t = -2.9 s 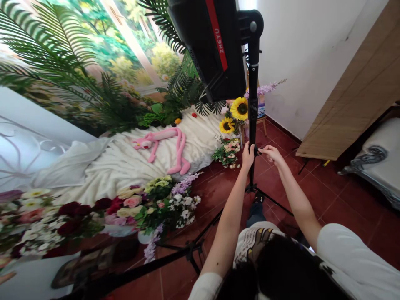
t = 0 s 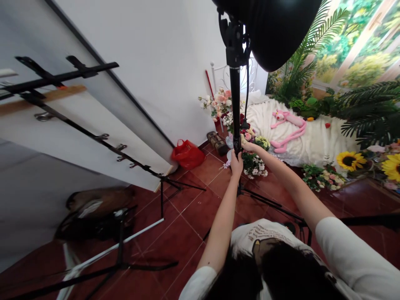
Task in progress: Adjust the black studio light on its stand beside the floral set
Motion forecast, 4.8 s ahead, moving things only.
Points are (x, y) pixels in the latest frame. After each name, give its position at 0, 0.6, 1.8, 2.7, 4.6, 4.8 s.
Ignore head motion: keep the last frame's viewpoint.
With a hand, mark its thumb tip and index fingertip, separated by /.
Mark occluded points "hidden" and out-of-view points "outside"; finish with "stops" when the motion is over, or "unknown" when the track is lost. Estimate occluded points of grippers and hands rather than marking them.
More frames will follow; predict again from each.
black dome-reflector lamp on stand: (236, 112) (236, 113) (234, 105) (234, 101) stops
left hand: (240, 152)/(237, 149) (240, 152)/(237, 150) (239, 150)/(237, 148) (237, 135)/(238, 137) (237, 137)/(241, 139) (237, 143)/(240, 147)
right hand: (240, 144)/(242, 151) (241, 145)/(244, 149) (242, 160)/(239, 149) (238, 157)/(238, 150) (237, 146)/(242, 147) unknown

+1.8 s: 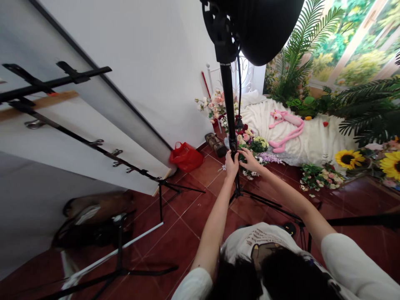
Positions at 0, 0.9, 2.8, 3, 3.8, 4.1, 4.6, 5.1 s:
black dome-reflector lamp on stand: (229, 108) (229, 104) (228, 104) (227, 102) (228, 107) (228, 109) (227, 117) (317, 178)
left hand: (236, 153)/(234, 151) (233, 138)/(235, 140) (233, 140)/(237, 141) (233, 146)/(237, 150) (234, 146)/(237, 150) (234, 146)/(237, 151) (234, 146)/(238, 148) (279, 169)/(280, 166)
right hand: (240, 162)/(236, 152) (235, 160)/(235, 153) (234, 148)/(239, 149) unknown

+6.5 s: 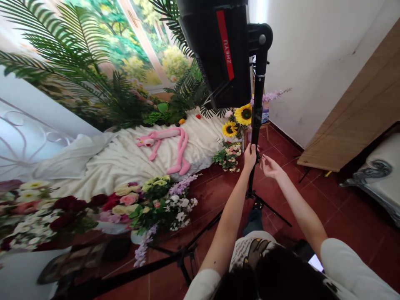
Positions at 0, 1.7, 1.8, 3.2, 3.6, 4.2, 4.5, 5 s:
black red-striped studio light on stand: (258, 110) (255, 125) (255, 129) stops
right hand: (262, 156)/(262, 157) (246, 140)/(252, 124) (245, 143)/(253, 126) (260, 167)/(259, 159) (268, 159)/(262, 157) (262, 161)/(261, 155) (258, 159)/(264, 153) (258, 157)/(262, 155)

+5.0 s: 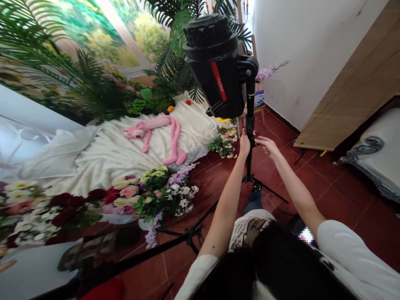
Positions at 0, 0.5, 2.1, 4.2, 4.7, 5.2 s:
black red-striped studio light on stand: (250, 112) (226, 187) stops
black dome-reflector lamp on stand: (100, 273) (100, 273) outside outside outside outside
left hand: (244, 127)/(255, 132) (235, 171)/(240, 174) (40, 298)/(68, 278) outside/(55, 276) unknown
right hand: (254, 140)/(258, 138) (246, 153)/(252, 156) (44, 282)/(67, 267) outside outside (61, 287)/(38, 284)

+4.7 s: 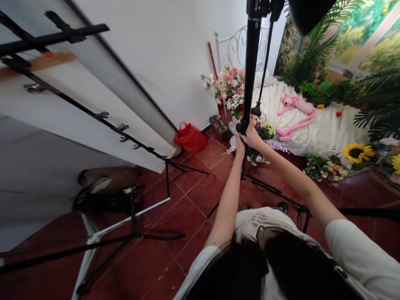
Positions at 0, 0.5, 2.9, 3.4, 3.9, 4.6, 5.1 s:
black red-striped studio light on stand: (372, 212) (372, 212) (372, 212) (372, 212) (372, 212) (372, 212) outside
black dome-reflector lamp on stand: (248, 96) (247, 96) (247, 95) (247, 97) (246, 116) (246, 140) (246, 140)
right hand: (235, 134)/(245, 114) (252, 136)/(248, 127) (244, 129)/(243, 136) unknown

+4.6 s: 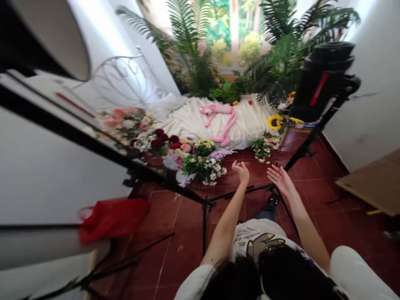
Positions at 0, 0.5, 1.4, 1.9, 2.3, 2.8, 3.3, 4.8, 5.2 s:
black red-striped studio light on stand: (319, 127) (320, 124) (321, 123) (319, 122) (319, 120) (321, 114) (327, 106) stops
left hand: (241, 163)/(237, 161) (307, 146)/(305, 141) (309, 146)/(306, 142) (307, 144)/(306, 142) (311, 141)/(306, 139) (312, 136)/(309, 135) (318, 127)/(318, 127) (315, 130)/(315, 127) (310, 144)/(307, 142)
right hand: (278, 167)/(274, 165) (313, 158)/(309, 156) (309, 155)/(312, 155) (296, 150)/(303, 146) (295, 148)/(296, 144) (294, 150)/(295, 146) (298, 153)/(310, 148) (315, 150)/(311, 156) (312, 150)/(311, 157)

